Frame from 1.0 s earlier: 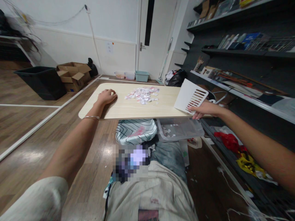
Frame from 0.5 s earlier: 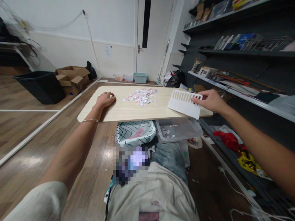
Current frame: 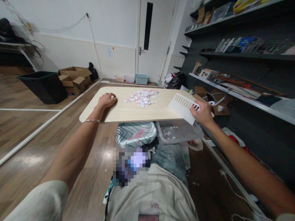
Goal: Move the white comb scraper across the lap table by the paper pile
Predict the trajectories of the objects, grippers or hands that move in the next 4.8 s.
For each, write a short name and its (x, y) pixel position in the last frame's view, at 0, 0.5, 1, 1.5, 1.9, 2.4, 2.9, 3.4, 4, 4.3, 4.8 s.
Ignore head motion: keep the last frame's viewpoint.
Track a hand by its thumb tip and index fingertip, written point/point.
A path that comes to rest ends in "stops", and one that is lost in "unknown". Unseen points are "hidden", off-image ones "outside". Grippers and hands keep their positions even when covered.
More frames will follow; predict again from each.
white slotted comb scraper: (184, 108) (183, 106) (181, 105) (178, 103) (177, 104) (179, 103) (180, 103) (173, 101) (185, 110) (184, 113) (184, 104)
right hand: (189, 108)/(194, 109) (188, 104)/(191, 106) (187, 103)/(187, 103) (183, 103)/(183, 105) (181, 105)/(182, 104) (185, 105)/(186, 101) (185, 107)/(188, 101) (176, 102)/(177, 99) (187, 112)/(187, 111) (188, 113)/(189, 113) (187, 105)/(190, 98)

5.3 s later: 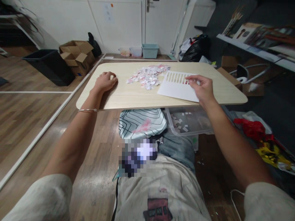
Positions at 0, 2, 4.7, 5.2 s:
right hand: (186, 78)/(185, 78) (189, 87)/(185, 81) (195, 87)/(190, 86) (190, 89)/(185, 88)

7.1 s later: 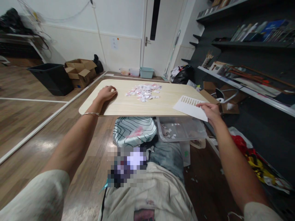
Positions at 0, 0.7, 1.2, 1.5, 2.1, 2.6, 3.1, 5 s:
white slotted comb scraper: (191, 107) (192, 107) (199, 113) (198, 113) (199, 110) (190, 115) (169, 115) (171, 93)
right hand: (200, 108)/(197, 106) (199, 105)/(198, 105) (210, 114)/(207, 113) (210, 114)/(205, 113) (211, 112)/(207, 110) (200, 118)/(195, 115) (179, 117)/(173, 114) (177, 93)/(176, 92)

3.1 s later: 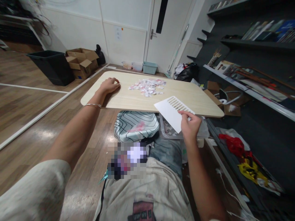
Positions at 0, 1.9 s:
white slotted comb scraper: (173, 112) (176, 90)
right hand: (183, 115)/(177, 112) (182, 90)/(181, 89)

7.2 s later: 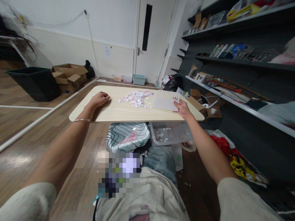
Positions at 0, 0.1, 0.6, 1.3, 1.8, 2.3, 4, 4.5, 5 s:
white slotted comb scraper: (166, 101) (166, 101) (167, 103) (168, 105) (168, 105) (168, 108) (170, 104) (162, 103) (161, 105)
left hand: (114, 98)/(108, 100) (114, 98)/(109, 100) (113, 97)/(108, 100) (113, 97)/(109, 99) (112, 116)/(109, 116) (114, 136)/(109, 135) (116, 128)/(111, 129) (113, 130)/(110, 126) (112, 130)/(107, 125)
right hand: (171, 101)/(173, 99) (170, 102)/(173, 99) (171, 103)/(174, 100) (172, 105)/(173, 102) (173, 103)/(175, 102) (172, 106)/(175, 105) (174, 107)/(177, 109) (167, 103)/(170, 106) (166, 105)/(169, 107)

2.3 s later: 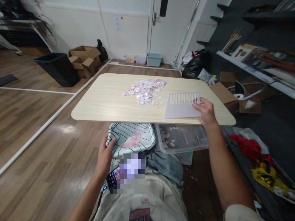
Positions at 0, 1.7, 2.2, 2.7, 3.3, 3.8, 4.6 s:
white slotted comb scraper: (183, 105) (187, 101) (176, 99) (174, 101) (174, 101) (175, 102) (177, 97)
left hand: (117, 136)/(114, 132) (119, 126)/(117, 124) (117, 128)/(115, 122) (115, 129)/(112, 121) (117, 128)/(114, 122) (70, 126)/(73, 127) (108, 91)/(106, 90)
right hand: (189, 103)/(193, 101) (192, 107)/(195, 109) (182, 100)/(187, 103) (180, 102)/(185, 104) (181, 101)/(186, 102) (182, 99)/(187, 101) (182, 99)/(188, 96)

